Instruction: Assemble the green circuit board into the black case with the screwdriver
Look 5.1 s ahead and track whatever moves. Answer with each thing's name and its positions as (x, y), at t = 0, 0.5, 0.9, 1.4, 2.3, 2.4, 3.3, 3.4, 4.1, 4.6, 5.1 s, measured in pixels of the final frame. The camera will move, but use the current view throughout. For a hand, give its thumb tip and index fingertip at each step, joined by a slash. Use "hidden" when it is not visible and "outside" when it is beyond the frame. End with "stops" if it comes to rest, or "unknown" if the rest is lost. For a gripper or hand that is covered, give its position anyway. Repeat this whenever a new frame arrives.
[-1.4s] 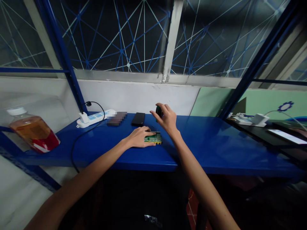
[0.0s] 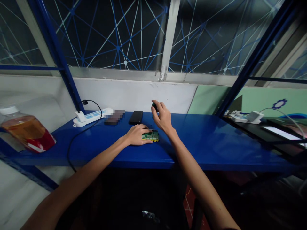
green and black screwdriver: (155, 111) (156, 110) (156, 111) (155, 111) (156, 111) (156, 111) (157, 111) (157, 112) (156, 111) (166, 122) (164, 127)
green circuit board in black case base: (149, 135) (148, 135) (148, 135) (148, 135) (148, 135) (148, 136) (148, 136) (148, 136) (148, 135) (142, 117) (133, 113)
left hand: (153, 142)/(152, 132) (152, 142)/(151, 132) (152, 142)/(151, 132) (152, 142)/(151, 132) (152, 142)/(151, 132) (152, 142)/(152, 132) (152, 142)/(152, 132) (152, 142)/(152, 132) (152, 142)/(151, 132) (143, 118)/(144, 117) (130, 104)/(139, 107)
right hand: (153, 108)/(152, 101) (154, 107)/(153, 101) (154, 107)/(153, 101) (151, 108)/(152, 102) (155, 107)/(153, 102) (153, 107)/(153, 102) (153, 108)/(153, 103) (151, 109)/(153, 104) (150, 109)/(154, 105) (163, 115)/(167, 114) (158, 113)/(163, 116)

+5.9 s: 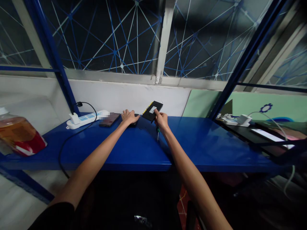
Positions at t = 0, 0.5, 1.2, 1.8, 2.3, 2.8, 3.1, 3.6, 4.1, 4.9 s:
green circuit board in black case base: (153, 111) (152, 111) (146, 113) stops
black case cover: (133, 120) (131, 110) (141, 118) hidden hidden (141, 118) (140, 116) (141, 116) (142, 116) (145, 115)
left hand: (140, 116)/(136, 115) (132, 107)/(134, 110) (139, 110)/(147, 111) unknown
right hand: (154, 108)/(157, 117) (154, 107)/(158, 117) (149, 110)/(153, 118) (148, 111)/(153, 119) (148, 111)/(153, 119) (148, 111)/(152, 120) (148, 111)/(152, 120) (148, 111)/(152, 120) (147, 111)/(152, 120) (147, 114)/(152, 123)

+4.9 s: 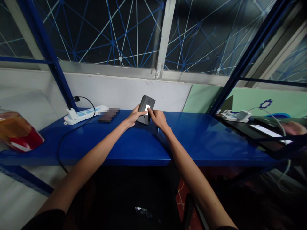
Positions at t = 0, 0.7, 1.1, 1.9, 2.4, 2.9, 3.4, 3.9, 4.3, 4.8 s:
green and black screwdriver: (158, 126) (158, 126) (158, 126) (158, 126) (158, 126) (158, 122) (157, 110) (157, 109) stops
green circuit board in black case base: (146, 109) (150, 105) (151, 108) (144, 115) (143, 113) (127, 122) (124, 127) stops
black case cover: (145, 110) (150, 105) (151, 108) (144, 115) (143, 113) (127, 123) (124, 128) stops
left hand: (148, 112)/(147, 107) (147, 116)/(150, 105) (151, 118)/(152, 108) (146, 117)/(149, 114) (143, 122)/(143, 107) (130, 129)/(132, 119) (128, 133)/(129, 125) (131, 131)/(132, 125) (142, 123)/(141, 119) (143, 119)/(142, 119)
right hand: (147, 109)/(152, 118) (144, 110)/(148, 112) (149, 105)/(153, 108) (152, 103)/(155, 111) (154, 104)/(157, 111) (156, 115)/(160, 119) (157, 104)/(159, 110) (157, 105)/(158, 110) (160, 100)/(160, 106) (161, 100)/(160, 105)

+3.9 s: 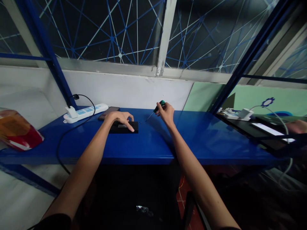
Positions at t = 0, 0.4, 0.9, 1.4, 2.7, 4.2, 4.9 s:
green and black screwdriver: (158, 107) (159, 105) (159, 105) (158, 104) (160, 101) (158, 107) (158, 108)
green circuit board in black case base: (125, 127) (126, 127) (126, 127) (126, 127) (124, 120) stops
black case cover: (125, 128) (126, 128) (126, 128) (126, 128) (124, 121) stops
left hand: (132, 130)/(133, 124) (142, 121)/(142, 118) (144, 118)/(143, 117) (143, 117)/(141, 116) (132, 123)/(139, 112) (132, 125)/(140, 115) (132, 125)/(140, 116)
right hand: (158, 103)/(159, 108) (161, 98)/(161, 104) (162, 98)/(161, 104) (162, 98)/(160, 102) (164, 96)/(163, 101) (159, 101)/(160, 104) (159, 100)/(160, 106)

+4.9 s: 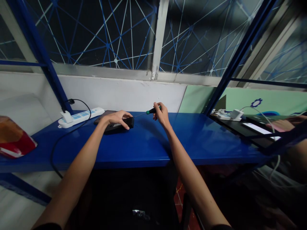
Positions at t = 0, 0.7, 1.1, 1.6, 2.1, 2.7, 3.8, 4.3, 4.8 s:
right hand: (154, 104)/(155, 109) (154, 112)/(154, 108) (154, 113)/(153, 108) (151, 107)/(154, 111) (152, 105)/(155, 110) (153, 105)/(155, 110) (152, 105)/(155, 109) (153, 105)/(154, 110) (151, 107)/(154, 111)

